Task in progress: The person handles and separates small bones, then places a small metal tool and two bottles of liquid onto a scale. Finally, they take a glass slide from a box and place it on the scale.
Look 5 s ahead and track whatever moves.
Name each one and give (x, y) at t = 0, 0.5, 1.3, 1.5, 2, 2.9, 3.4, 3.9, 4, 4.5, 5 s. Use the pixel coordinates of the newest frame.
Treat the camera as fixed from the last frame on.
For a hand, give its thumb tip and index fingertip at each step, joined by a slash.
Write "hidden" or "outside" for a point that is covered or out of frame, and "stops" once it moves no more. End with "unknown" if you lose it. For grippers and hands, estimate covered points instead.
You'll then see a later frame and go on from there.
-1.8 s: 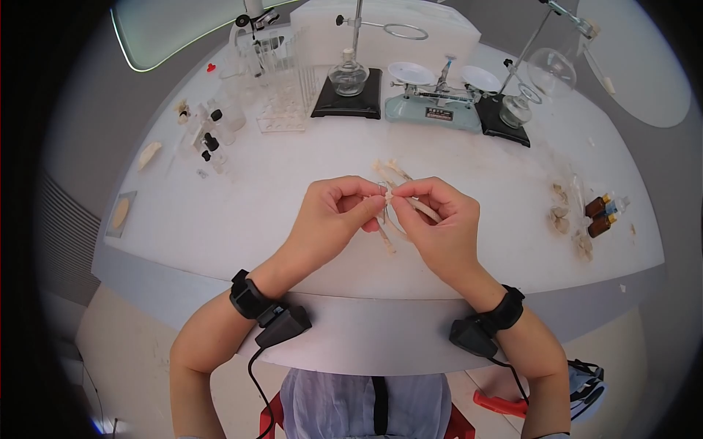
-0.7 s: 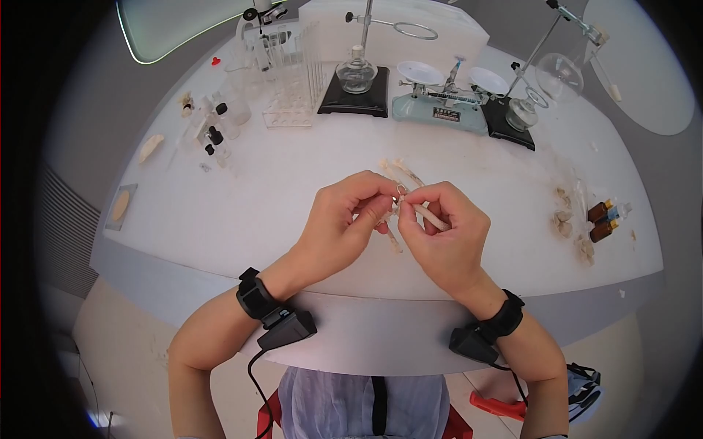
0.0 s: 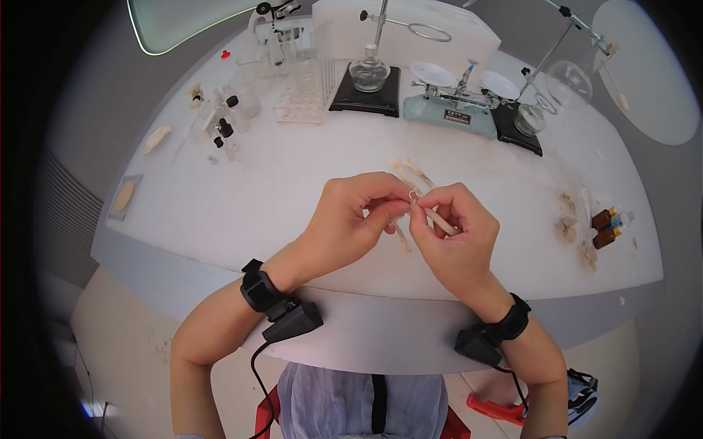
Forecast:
single cream cotton wick: (437, 219) (435, 221) (432, 219) (423, 218) (419, 220) (416, 210) (422, 211) (405, 198) (404, 198) (415, 202) (415, 197)
left hand: (401, 206)/(409, 202) (405, 205)/(408, 208) (402, 203)/(402, 205) (399, 199)/(400, 197) (400, 203)/(400, 210) (389, 186)/(397, 199) (401, 196)/(400, 199) (402, 215)/(410, 189) (397, 211)/(410, 187) (396, 192)/(401, 193) (389, 185)/(396, 184)
right hand: (416, 211)/(424, 203) (417, 212)/(418, 201) (410, 211)/(416, 193) (403, 213)/(405, 191) (401, 220)/(409, 200) (408, 212)/(412, 203) (412, 212)/(413, 207) (420, 202)/(414, 201) (420, 204)/(411, 203) (401, 212)/(406, 180) (404, 208)/(415, 188)

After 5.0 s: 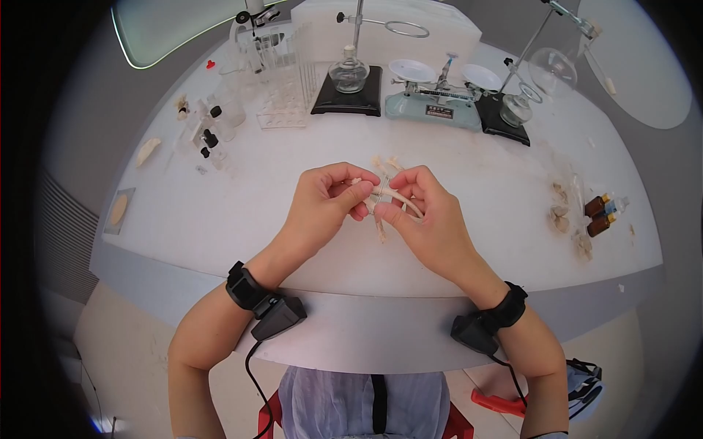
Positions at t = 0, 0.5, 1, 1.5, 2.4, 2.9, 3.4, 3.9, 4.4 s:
small metal wire clip: (383, 193) (385, 193) (378, 194) (380, 199) (387, 209) (389, 214) (394, 229) (390, 221) (387, 223)
single cream cotton wick: (395, 195) (391, 193) (394, 201) (383, 225) (393, 194) (390, 197) (407, 203) (400, 204) (399, 216)
left hand: (369, 185)/(376, 184) (371, 187)/(379, 183) (369, 184)/(375, 182) (371, 193)/(379, 179) (380, 197)/(383, 191) (384, 202)/(383, 195) (389, 220)/(391, 215) (385, 209)/(384, 204) (383, 199)/(383, 192)
right hand: (384, 207)/(395, 186) (402, 195)/(399, 190) (389, 205)/(389, 185) (400, 195)/(389, 185) (404, 187)/(390, 195) (401, 187)/(400, 178) (409, 180)/(403, 175) (412, 178)/(398, 177) (395, 201)/(394, 206)

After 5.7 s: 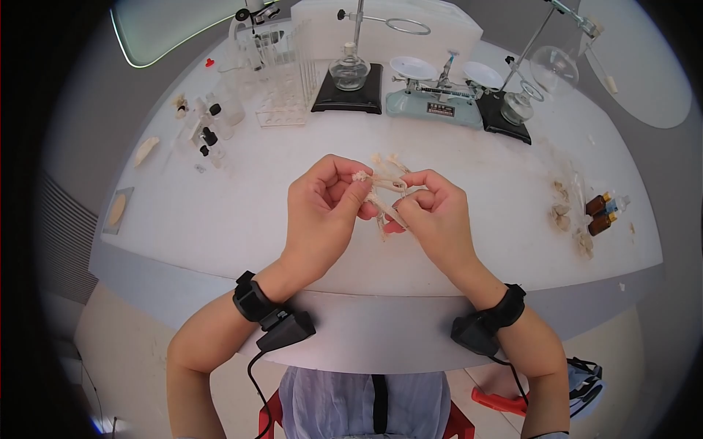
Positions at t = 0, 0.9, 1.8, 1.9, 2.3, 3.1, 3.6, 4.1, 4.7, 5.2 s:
small metal wire clip: (404, 195) (387, 183) hidden hidden hidden (406, 191) (409, 182) (404, 184) (394, 187) (436, 152)
single cream cotton wick: (387, 201) (380, 197) (376, 198) (376, 199) (380, 192) (395, 186) (390, 188) (389, 188) (389, 188) (422, 177)
left hand: (365, 178)/(368, 175) (354, 170)/(355, 168) (371, 178)/(372, 176) (375, 182)/(375, 179) (387, 200)/(381, 194) (378, 187)/(375, 188) (369, 177)/(366, 174) (371, 179)/(368, 177) (376, 196)/(369, 195) (373, 178)/(378, 157)
right hand: (401, 202)/(398, 188) (398, 195)/(400, 194) (387, 207)/(387, 204) (388, 205)/(390, 206) (384, 207)/(389, 210) (395, 199)/(390, 200) (398, 199)/(389, 205) (393, 202)/(388, 206) (396, 197)/(399, 212) (441, 158)/(433, 171)

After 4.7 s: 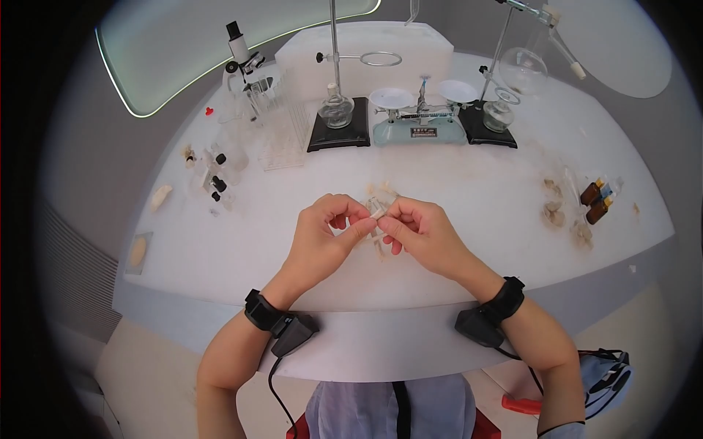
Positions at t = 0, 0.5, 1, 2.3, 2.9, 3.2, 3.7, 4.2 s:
small metal wire clip: (383, 212) (417, 175) (379, 198) (313, 166) (243, 192) (219, 202) (191, 215) (191, 215)
single cream cotton wick: (377, 214) (406, 200) (384, 222) (386, 207) (391, 208) hidden hidden hidden
bunch of cream cotton wicks: (380, 196) (380, 196) (380, 196) (380, 196) (380, 196) (380, 196) (400, 211) (403, 204)
left hand: (366, 223)/(360, 222) (359, 207)/(363, 188) (369, 233)/(374, 220) (294, 183)/(306, 164) (183, 226)/(187, 221) (209, 223)/(201, 228) (387, 219)/(378, 200) (383, 217)/(385, 189)
right hand: (383, 221)/(389, 233) (420, 179)/(415, 193) (391, 208)/(382, 212) (392, 218)/(395, 206) (394, 224)/(398, 209) (401, 221)/(405, 218) (408, 214)/(415, 207) (415, 200)/(420, 199)

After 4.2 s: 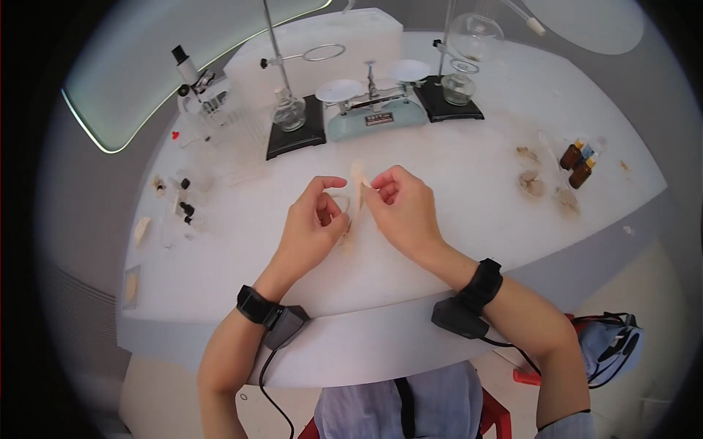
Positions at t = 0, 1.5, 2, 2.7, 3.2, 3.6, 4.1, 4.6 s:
bunch of cream cotton wicks: (354, 201) (345, 199) (325, 186) (327, 203) (315, 189) (333, 195) (333, 193) (352, 199)
left hand: (340, 216)/(338, 186) (351, 210)/(342, 179) (335, 194)/(329, 162) (330, 189)/(333, 191) (330, 192)/(323, 170) (344, 201)/(329, 169) (343, 198)/(337, 176) (354, 209)/(341, 176)
right hand: (371, 193)/(377, 191) (356, 192)/(359, 169) (366, 182)/(360, 183) (359, 185)/(356, 189) (375, 166)/(373, 179) (363, 182)/(360, 185) (386, 176)/(377, 166) (376, 175)/(362, 172)

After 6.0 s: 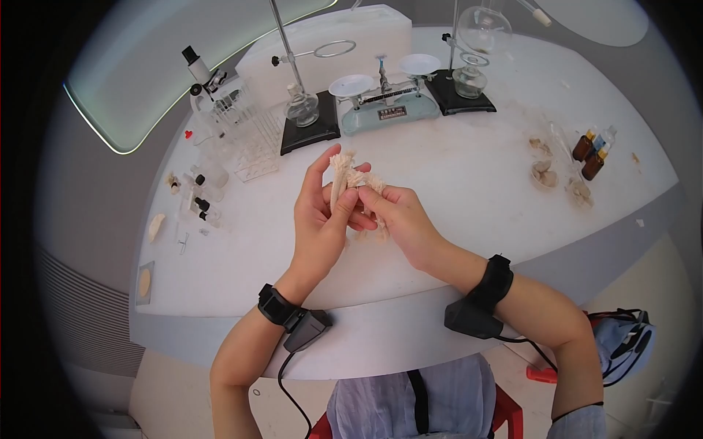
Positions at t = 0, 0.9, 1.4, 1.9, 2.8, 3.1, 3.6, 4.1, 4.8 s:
bunch of cream cotton wicks: (354, 184) (374, 196) (384, 203) (368, 187) (397, 181) (383, 192) (381, 200) stops
left hand: (354, 188)/(337, 146) (324, 176)/(335, 168) (400, 236)/(400, 224) (336, 177)/(363, 165) (374, 196)/(392, 207) (367, 194)/(379, 205) (373, 200)/(381, 215) (385, 215)/(393, 209) (381, 210)/(391, 227)
right hand: (364, 187)/(352, 209) (389, 165)/(373, 176) (396, 158)/(380, 171) (390, 155)/(387, 167) (400, 144)/(396, 166) (393, 150)/(378, 172) (386, 158)/(358, 172) (382, 164)/(364, 178) (385, 160)/(365, 182)

